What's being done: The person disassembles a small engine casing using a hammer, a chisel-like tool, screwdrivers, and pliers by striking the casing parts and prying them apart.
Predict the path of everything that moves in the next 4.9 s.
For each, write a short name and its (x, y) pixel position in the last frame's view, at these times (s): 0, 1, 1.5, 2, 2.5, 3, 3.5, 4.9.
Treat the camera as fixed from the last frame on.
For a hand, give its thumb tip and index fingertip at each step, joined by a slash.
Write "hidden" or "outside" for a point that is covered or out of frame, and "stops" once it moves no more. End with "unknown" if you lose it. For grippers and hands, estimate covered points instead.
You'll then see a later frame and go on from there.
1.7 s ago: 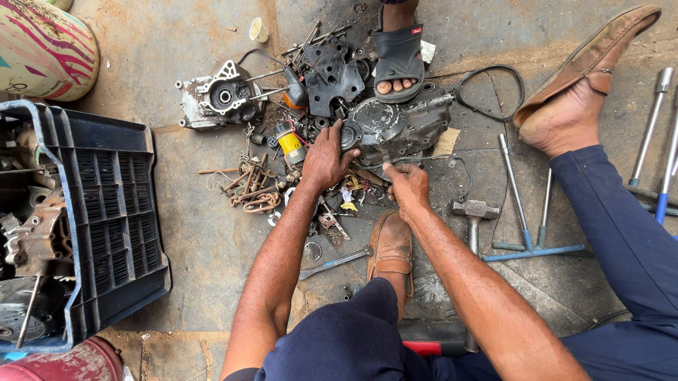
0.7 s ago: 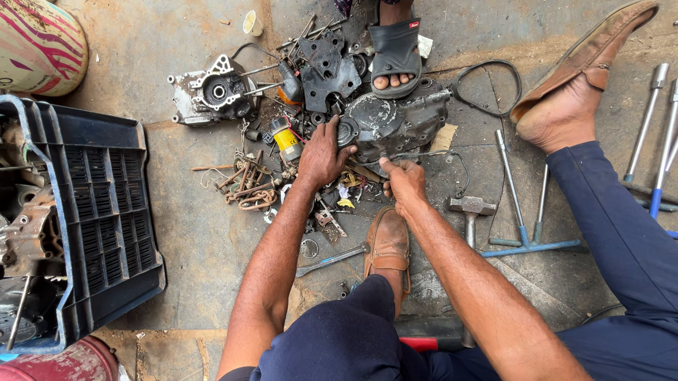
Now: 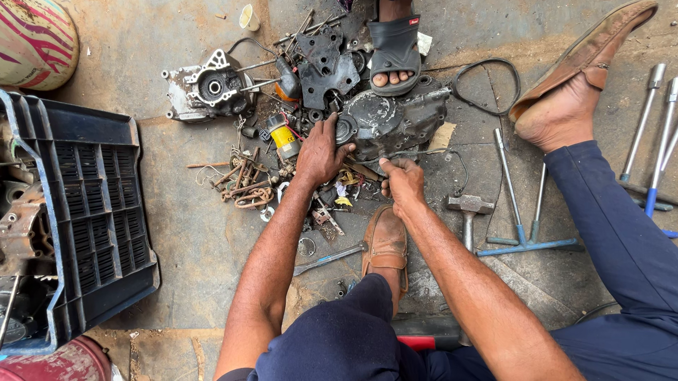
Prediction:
thin metal cable with end bracket: (420, 153) (420, 157) (410, 170) (396, 192) (400, 181) (425, 181) (418, 185) (375, 217)
left hand: (357, 144)/(334, 108) (358, 145)/(333, 107) (358, 144)/(333, 108) (358, 144)/(333, 108) (357, 144)/(333, 108) (351, 133)/(334, 109) (332, 138)/(331, 122) (318, 199)/(323, 195)
right hand: (385, 156)/(384, 165) (408, 167)/(413, 166) (411, 172)/(408, 166) (406, 191)/(406, 194) (416, 185)/(413, 183) (437, 191)/(439, 183) (429, 197)/(424, 190) (427, 240)/(419, 227)

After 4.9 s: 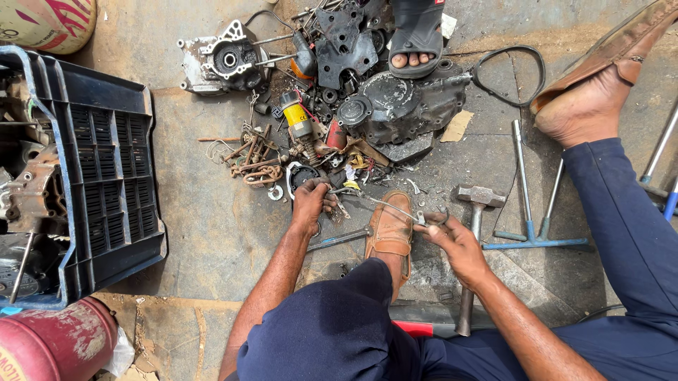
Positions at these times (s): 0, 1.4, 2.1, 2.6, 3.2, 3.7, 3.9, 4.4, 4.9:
thin metal cable with end bracket: (383, 203) (291, 112) hidden hidden hidden hidden hidden hidden hidden
left hand: (328, 181)/(332, 178) (282, 132)/(282, 131) (355, 152)/(331, 98) (370, 144)/(343, 94) (369, 142)/(345, 96) (372, 138)/(347, 91) (372, 134)/(345, 87) (373, 126)/(342, 89) (372, 143)/(337, 109)
right hand: (435, 229)/(427, 217) (404, 209)/(402, 204) (459, 136)/(468, 123) (457, 112)/(455, 110) (451, 110)/(457, 105) (450, 107)/(459, 101) (450, 99)/(456, 100) (447, 90)/(452, 100) (466, 93)/(467, 101)

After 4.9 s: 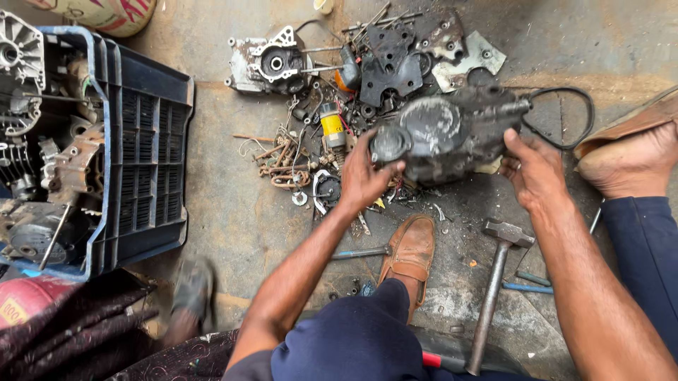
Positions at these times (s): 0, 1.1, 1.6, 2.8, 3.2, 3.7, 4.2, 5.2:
dark grey engine casing cover: (445, 134) (442, 121) (444, 120) (427, 127) (422, 127) (411, 141) (388, 137) (394, 135)
left hand: (407, 166)/(376, 127) (397, 170)/(396, 169) (399, 168)/(383, 160) (383, 169)/(385, 156) (374, 166)/(389, 169) (390, 196)/(399, 194) (390, 179)/(406, 176) (394, 171)/(405, 174)
right hand: (509, 130)/(509, 137) (501, 160)/(516, 158) (498, 294)/(514, 281) (478, 284)/(496, 269) (480, 286)/(497, 270) (483, 287)/(500, 272) (483, 287)/(500, 281) (479, 289)/(491, 273)

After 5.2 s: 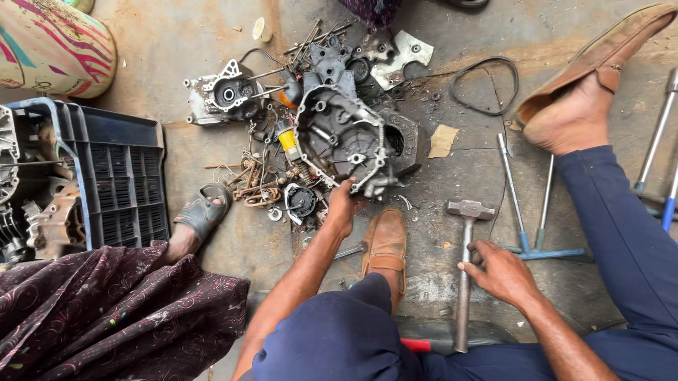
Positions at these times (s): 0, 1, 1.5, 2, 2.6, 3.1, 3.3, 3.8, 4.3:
dark grey engine casing cover: (343, 138) (377, 128) stops
blue steel chisel: (349, 251) (349, 251) (327, 258) (320, 202) (312, 203) (313, 202) (309, 198) (320, 206) (316, 203)
left hand: (355, 171)/(368, 172) (342, 179)/(349, 183) (359, 254)/(358, 243) (352, 226)/(363, 224) (339, 233)/(346, 223) (346, 222)/(356, 208) (335, 225)/(345, 213) stops
right hand: (461, 268)/(472, 251) (476, 257)/(491, 241) (496, 242)/(514, 229) (492, 245)/(508, 233) (479, 243)/(499, 230) (467, 268)/(478, 238) (667, 348)/outside outside outside

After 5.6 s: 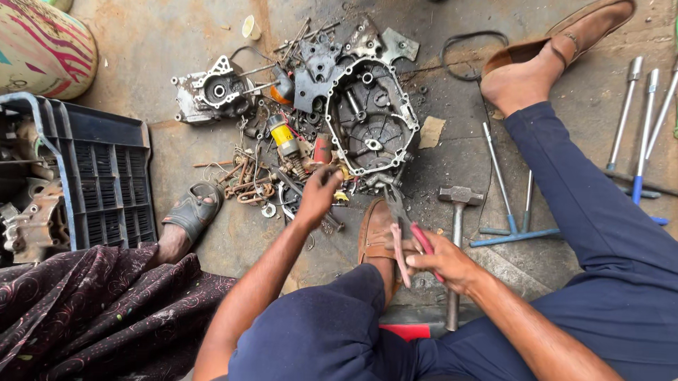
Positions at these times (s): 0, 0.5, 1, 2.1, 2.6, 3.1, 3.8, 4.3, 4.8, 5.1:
dark grey engine casing cover: (370, 119) (371, 117) (370, 117) (372, 115) (375, 114) (380, 115) (390, 116) (400, 119) (397, 122) (399, 129)
pliers with red and pink handles: (403, 222) (370, 203) (364, 205) (372, 203) (378, 202) (380, 203) (375, 200) (381, 187) (369, 191) (371, 200)
left hand: (344, 171)/(343, 167) (337, 141)/(340, 142) (339, 132)/(343, 139) (349, 134)/(333, 132) (349, 134)/(338, 131) (353, 136)/(343, 132) (361, 126)/(346, 125) (382, 188)/(371, 156) (397, 181)/(351, 156) (395, 189)/(376, 169)
right hand: (409, 261)/(394, 232) (375, 238)/(362, 208) (362, 233)/(364, 219) (368, 218)/(358, 224) (380, 218)/(376, 223) (378, 227)/(374, 231) (369, 224)/(361, 224) (379, 200)/(364, 201) (367, 205)/(350, 205) (367, 215)/(353, 221)

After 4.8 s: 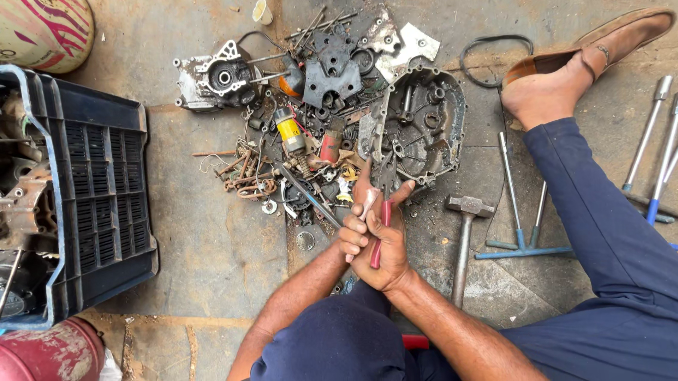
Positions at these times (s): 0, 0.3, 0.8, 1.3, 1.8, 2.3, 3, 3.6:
dark grey engine casing cover: (416, 127) (415, 133) (411, 136) (418, 138) (430, 166) (391, 200) (390, 197) (389, 179)
pliers with red and pink handles: (380, 197) (381, 207) (377, 209) (379, 209) (389, 219) (436, 224) (468, 233) (478, 204)
left hand: (408, 187)/(362, 157) (405, 195)/(384, 171) (401, 200)/(378, 177) (402, 204)/(381, 175) (383, 222)/(381, 185) (335, 205)/(339, 162) (354, 185)/(332, 166) (344, 157)/(322, 156)
right hand: (377, 212)/(358, 210) (376, 222)/(360, 227) (374, 232)/(360, 237) (374, 232)/(362, 237) (392, 245)/(378, 249) (441, 257)/(423, 260) (456, 259)/(446, 251) (482, 231)/(489, 217)

